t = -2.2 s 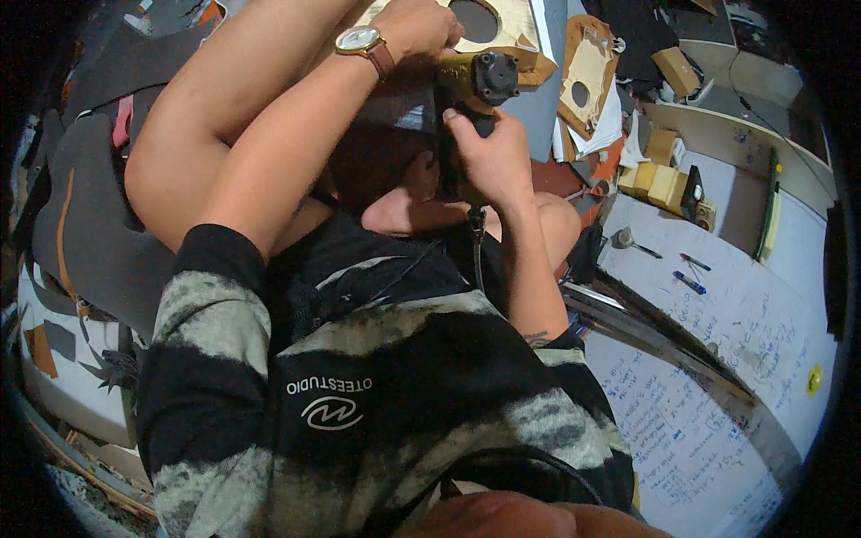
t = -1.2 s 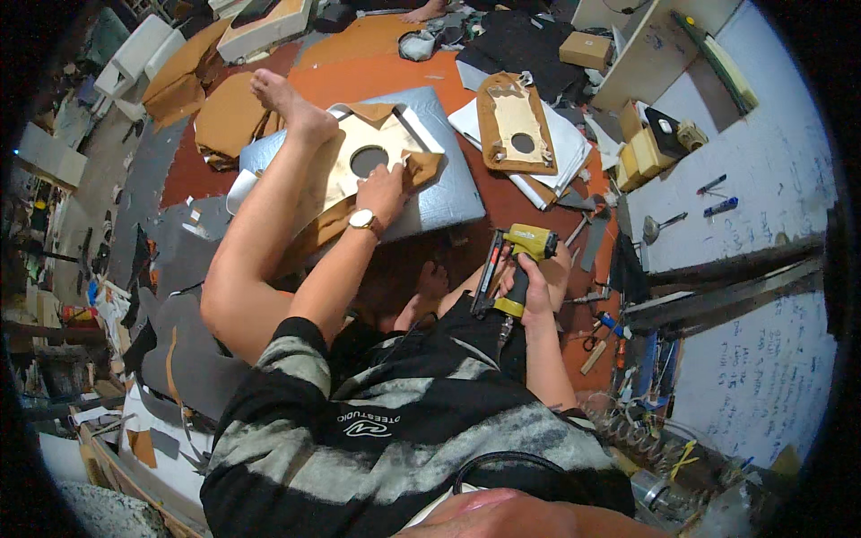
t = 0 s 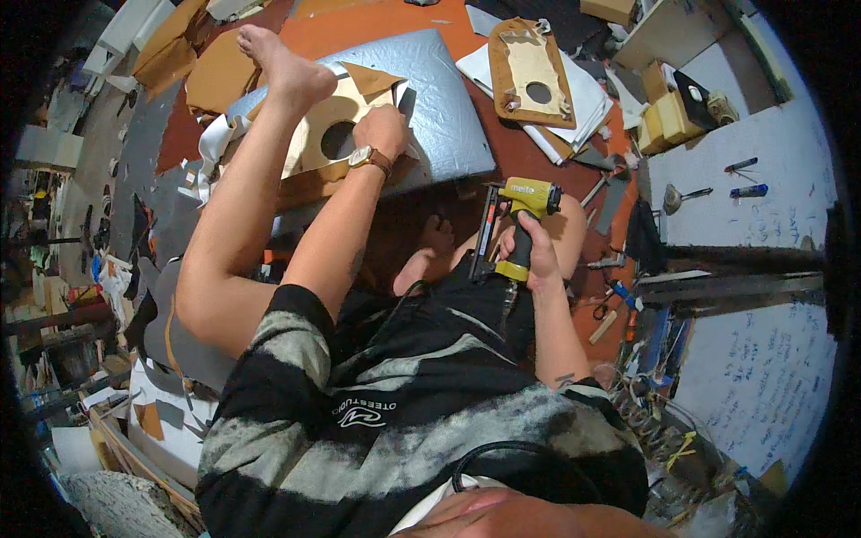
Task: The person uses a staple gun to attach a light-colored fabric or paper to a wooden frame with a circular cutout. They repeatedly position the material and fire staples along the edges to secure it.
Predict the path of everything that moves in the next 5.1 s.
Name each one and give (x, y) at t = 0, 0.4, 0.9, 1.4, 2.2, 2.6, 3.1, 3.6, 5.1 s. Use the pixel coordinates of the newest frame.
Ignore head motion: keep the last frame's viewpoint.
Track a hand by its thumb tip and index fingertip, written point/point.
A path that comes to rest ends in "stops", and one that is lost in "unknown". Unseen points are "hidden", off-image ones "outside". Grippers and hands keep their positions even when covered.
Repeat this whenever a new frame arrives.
yellow and black pneumatic staple gun: (525, 210) (509, 165) (445, 110) (436, 91) (428, 87) (428, 87) (428, 87) (428, 87) (457, 151)
left hand: (405, 117)/(391, 124) (400, 128)/(389, 141) (399, 138)/(393, 148) (398, 134)/(390, 147) (405, 183)/(401, 177) (412, 179)/(399, 177) (410, 175)/(396, 179) (399, 181)/(384, 185) (403, 174)/(390, 163)
right hand: (524, 212)/(502, 205) (503, 181)/(497, 188) (455, 128)/(464, 122) (448, 105)/(446, 80) (407, 205)/(413, 199) (401, 199)/(408, 196) (404, 205)/(407, 197) (408, 197)/(407, 191) (462, 178)/(466, 169)

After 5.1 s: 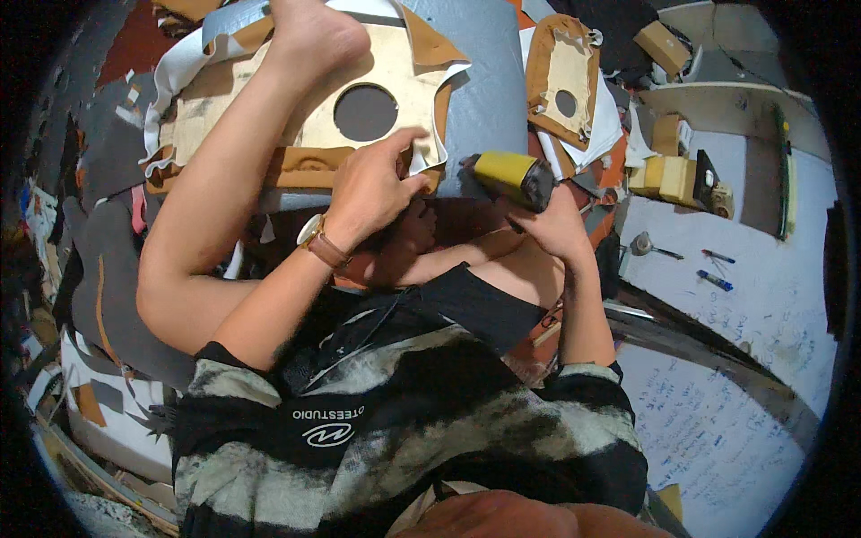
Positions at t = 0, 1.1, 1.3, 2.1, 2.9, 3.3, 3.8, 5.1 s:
yellow and black pneumatic staple gun: (511, 180) (491, 188) (476, 182) (483, 178) (486, 135) (484, 160) (510, 145) (497, 127)
left hand: (434, 179)/(416, 154) (423, 169)/(408, 152) (419, 167)/(407, 147) (433, 147)/(411, 146) (426, 148)/(400, 141) (424, 148)/(400, 140) (429, 152)/(402, 148) (452, 123)/(429, 123)
right hand: (499, 206)/(501, 190) (493, 218)/(491, 199) (487, 210)/(487, 192) (487, 205)/(489, 188) (494, 165)/(509, 152) (496, 185)/(503, 169) (497, 173)/(505, 157) (489, 157)/(499, 148)

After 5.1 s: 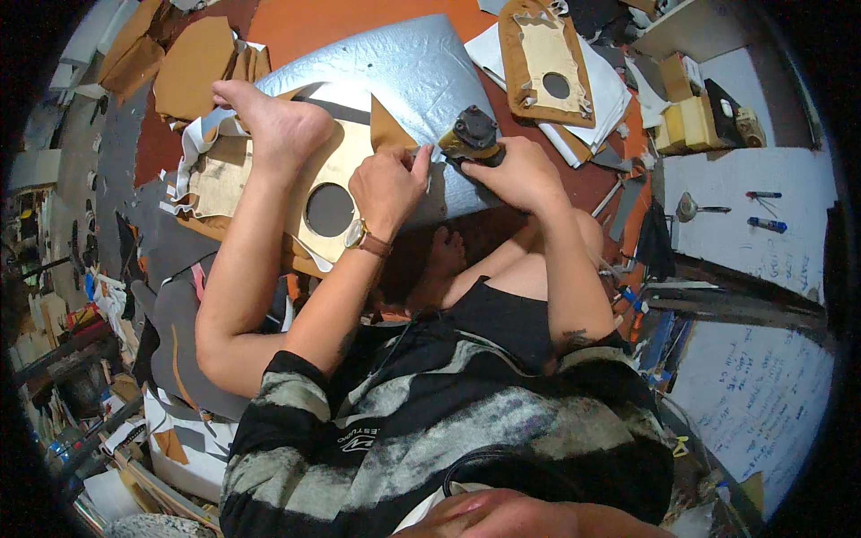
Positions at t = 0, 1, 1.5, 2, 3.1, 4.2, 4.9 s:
yellow and black pneumatic staple gun: (471, 139) (476, 142) (455, 99) (461, 103) (458, 96) (462, 132) (469, 110)
left hand: (424, 152)/(406, 157) (396, 166)/(400, 158) (376, 151)/(370, 154) (396, 174)/(398, 154) (410, 146)/(393, 152) (387, 131)/(381, 157) (357, 151)/(356, 167)
right hand: (465, 172)/(480, 159) (469, 174)/(483, 164) (450, 143)/(461, 110) (418, 167)/(429, 162) (458, 126)/(471, 101) (474, 163)/(480, 142) (473, 146)/(474, 127)

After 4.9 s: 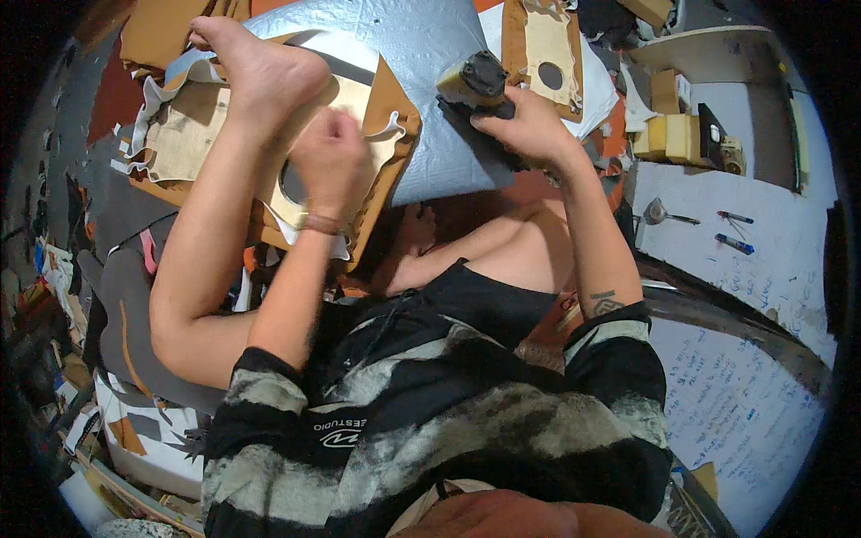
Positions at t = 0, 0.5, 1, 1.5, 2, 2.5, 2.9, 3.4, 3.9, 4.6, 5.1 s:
yellow and black pneumatic staple gun: (475, 86) (474, 85) (476, 116) (458, 121) (458, 114) (461, 115) (469, 131) (458, 128) (461, 140) (457, 152) (469, 94)
left hand: (348, 112)/(343, 130) (418, 136)/(402, 133) (408, 127)/(392, 132) (403, 133)/(388, 135) (325, 129)/(329, 130) (404, 148)/(390, 147) (400, 143)/(387, 147) (397, 157)/(381, 157) (389, 153)/(373, 148) (394, 163)/(365, 146) (353, 204)/(351, 164)
right hand: (476, 125)/(477, 104) (470, 121)/(473, 102) (474, 153)/(473, 134) (458, 163)/(472, 139) (455, 155)/(466, 133) (454, 154)/(467, 132) (460, 168)/(465, 145) (449, 168)/(465, 145) (449, 180)/(463, 161) (451, 185)/(465, 166) (459, 132)/(482, 122)

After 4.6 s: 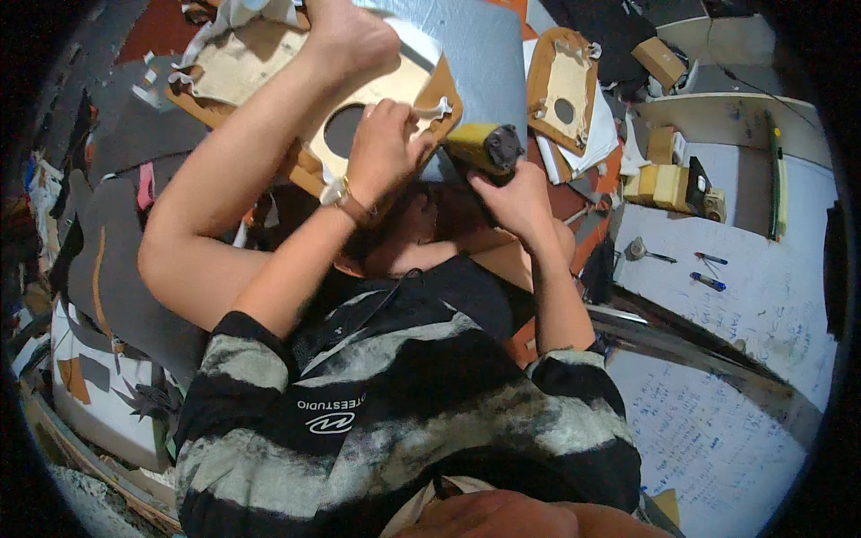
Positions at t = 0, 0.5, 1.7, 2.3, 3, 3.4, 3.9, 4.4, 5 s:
yellow and black pneumatic staple gun: (483, 149) (502, 108) (514, 146) (463, 164) (450, 179) (465, 152) (458, 152) (451, 166) (475, 99)
left hand: (428, 144)/(407, 122) (377, 176)/(387, 136) (419, 161)/(385, 175) (398, 175)/(382, 184) (418, 139)/(386, 155) (398, 144)/(377, 164) (399, 144)/(379, 164) (399, 142)/(381, 158) (377, 188)/(358, 185)
right hand: (476, 174)/(488, 163) (486, 134)/(504, 133) (499, 166)/(504, 158) (475, 182)/(474, 161) (473, 188)/(468, 172) (477, 167)/(470, 147) (479, 162)/(471, 138) (466, 184)/(464, 164) (469, 128)/(474, 119)

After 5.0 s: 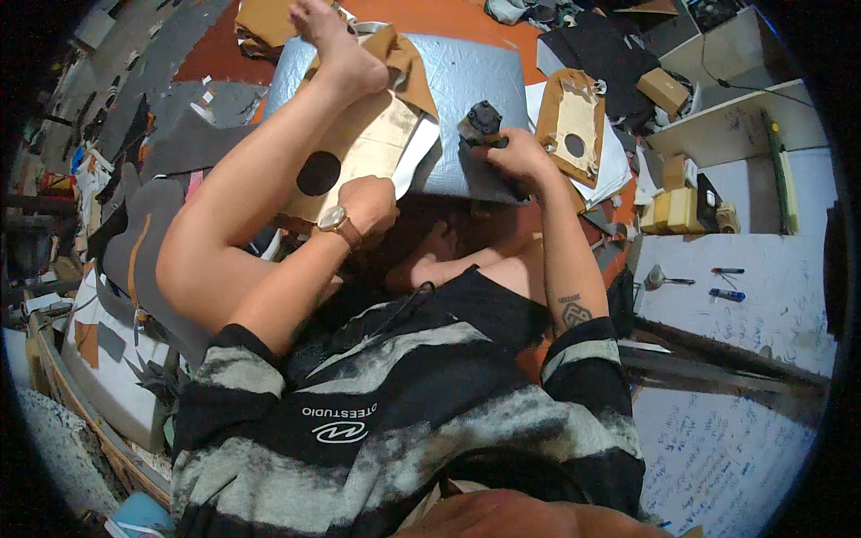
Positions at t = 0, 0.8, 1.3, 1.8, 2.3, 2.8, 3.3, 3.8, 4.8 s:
yellow and black pneumatic staple gun: (482, 128) (476, 147) (447, 143) (445, 164) (439, 200) (442, 188) (485, 132) (489, 104) (454, 99)
left hand: (397, 204)/(381, 202) (413, 140)/(390, 156) (412, 136)/(391, 150) (391, 178)/(374, 186) (388, 177)/(372, 185) (401, 155)/(383, 155) (432, 92)/(405, 103) (412, 86)/(398, 104) (413, 87)/(400, 105)
right hand: (477, 152)/(483, 146) (468, 167)/(473, 159) (443, 164)/(453, 157) (436, 181)/(443, 174) (442, 222)/(447, 205) (458, 199)/(454, 181) (487, 149)/(494, 141) (491, 123)/(496, 116) (459, 113)/(473, 106)

